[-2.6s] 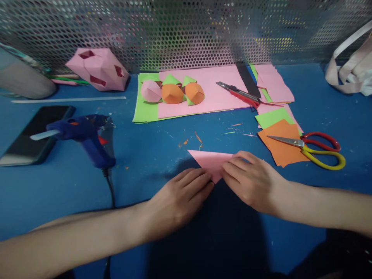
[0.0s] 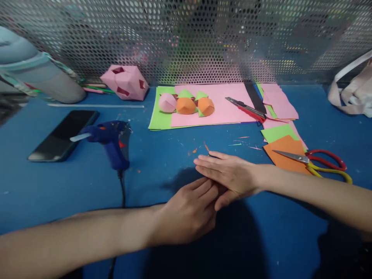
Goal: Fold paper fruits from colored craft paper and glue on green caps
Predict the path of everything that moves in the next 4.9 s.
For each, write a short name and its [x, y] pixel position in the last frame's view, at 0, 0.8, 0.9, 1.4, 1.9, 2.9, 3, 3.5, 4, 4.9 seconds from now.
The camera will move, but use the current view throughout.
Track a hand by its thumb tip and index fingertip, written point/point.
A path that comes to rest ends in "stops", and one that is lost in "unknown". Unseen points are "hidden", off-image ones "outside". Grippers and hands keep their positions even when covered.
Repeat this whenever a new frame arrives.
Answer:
pink paper square: [221, 171] [222, 174] [222, 175] [222, 175] [218, 170] [216, 172] [218, 167] [218, 169] [223, 174] [218, 182]
left hand: [215, 209]/[220, 204] [215, 190]/[217, 174] [215, 188]/[214, 171] [201, 170]/[210, 164] [205, 163]/[209, 160] [205, 163]/[200, 138] [205, 164]/[201, 140] [203, 170]/[206, 143] [202, 170]/[215, 160] [193, 164]/[206, 160]
right hand: [214, 211]/[197, 170] [248, 204]/[245, 169] [245, 200]/[244, 169] [236, 187]/[235, 164] [223, 180]/[223, 164] [233, 160]/[238, 166] [236, 159]/[238, 160] [234, 164]/[235, 166] [228, 161]/[223, 157] [230, 188]/[221, 187]

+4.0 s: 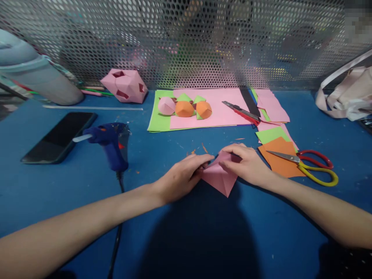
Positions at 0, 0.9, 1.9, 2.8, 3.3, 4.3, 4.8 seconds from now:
pink paper square: [221, 174] [216, 181] [217, 180] [217, 180] [217, 182] [216, 181] [213, 177]
left hand: [201, 170]/[213, 160] [192, 164]/[204, 160] [193, 165]/[204, 160] [194, 165]/[204, 161] [201, 176]/[207, 175] [216, 205]/[216, 204] [225, 233]/[222, 205]
right hand: [226, 161]/[221, 157] [228, 187]/[219, 186] [229, 196]/[222, 187] [229, 196]/[223, 190] [228, 197]/[224, 190] [229, 196]/[223, 190] [226, 199]/[219, 189]

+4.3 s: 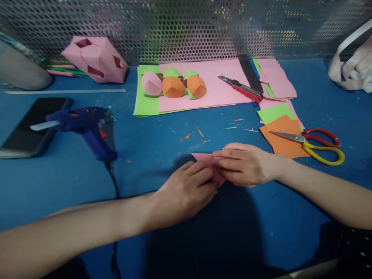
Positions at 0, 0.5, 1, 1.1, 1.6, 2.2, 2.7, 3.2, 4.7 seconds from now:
pink paper square: [214, 166] [210, 162] [218, 166] [213, 164] [217, 164] [221, 165] [220, 166] [220, 167] [208, 136]
left hand: [214, 191]/[215, 189] [223, 217]/[220, 190] [225, 218]/[218, 194] [224, 220]/[217, 194] [223, 220]/[216, 197] [224, 214]/[215, 191] [228, 206]/[222, 175] [214, 186]/[197, 164] [198, 137]/[198, 133]
right hand: [228, 180]/[222, 174] [225, 184]/[218, 174] [246, 179]/[233, 171] [234, 186]/[216, 171] [210, 178]/[186, 160] [260, 193]/[244, 164] [233, 192]/[222, 160] [251, 187]/[248, 162] [223, 148]/[207, 132]

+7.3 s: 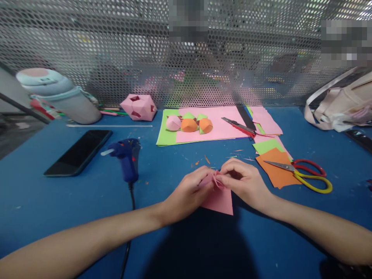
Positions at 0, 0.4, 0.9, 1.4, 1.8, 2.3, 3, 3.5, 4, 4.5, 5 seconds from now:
right hand: [219, 177]/[221, 181] [220, 178]/[219, 186] [223, 182]/[217, 183] [223, 183]/[215, 185] [224, 184]/[214, 187] [227, 187]/[215, 187] [223, 184]/[214, 183] [220, 181]/[217, 183] [221, 183]/[220, 186] stops

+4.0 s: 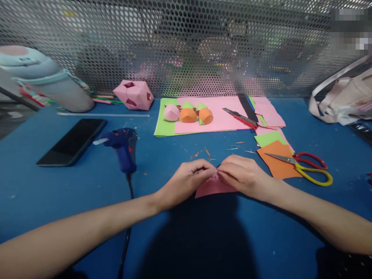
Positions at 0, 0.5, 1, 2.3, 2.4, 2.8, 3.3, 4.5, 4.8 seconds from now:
pink paper square: [215, 184] [215, 182] [216, 185] [214, 181] [214, 181] [213, 184] [213, 186] [213, 192] [214, 194]
left hand: [215, 170]/[218, 175] [215, 170]/[218, 175] [213, 174]/[219, 177] [206, 171]/[210, 173] [206, 170]/[209, 172] [215, 171]/[216, 169] [215, 168]/[216, 172] [214, 173]/[214, 178] [215, 175]/[216, 179]
right hand: [222, 175]/[220, 177] [222, 174]/[221, 177] [221, 175]/[221, 179] [219, 177]/[217, 166] [219, 173]/[217, 164] [221, 170]/[215, 170] [223, 169]/[219, 174] [223, 171]/[216, 178] [223, 174]/[219, 179]

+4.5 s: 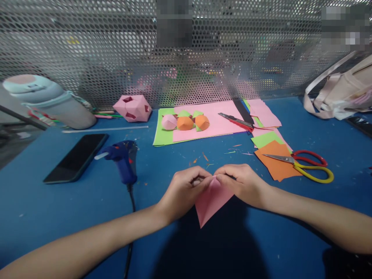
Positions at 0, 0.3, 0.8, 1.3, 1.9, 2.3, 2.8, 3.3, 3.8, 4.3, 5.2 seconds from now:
pink paper square: [212, 198] [212, 200] [211, 191] [212, 189] [214, 190] [216, 188] [212, 200] [212, 186] [215, 182] [215, 184] [217, 185]
left hand: [212, 178]/[212, 184] [212, 180]/[214, 185] [213, 177]/[217, 181] [209, 180]/[215, 177] [211, 180]/[219, 180] [211, 183]/[220, 177] [207, 184]/[209, 190] [204, 180]/[199, 183] [206, 178]/[207, 176] [206, 181]/[208, 179] [210, 175]/[213, 176]
right hand: [220, 176]/[214, 183] [220, 179]/[216, 184] [221, 173]/[217, 178] [222, 173]/[217, 179] [218, 177]/[214, 180] [219, 177]/[216, 180] [218, 182]/[221, 188] [218, 174]/[213, 165] [218, 170]/[217, 172] [223, 156]/[221, 164] [220, 175]/[217, 174]

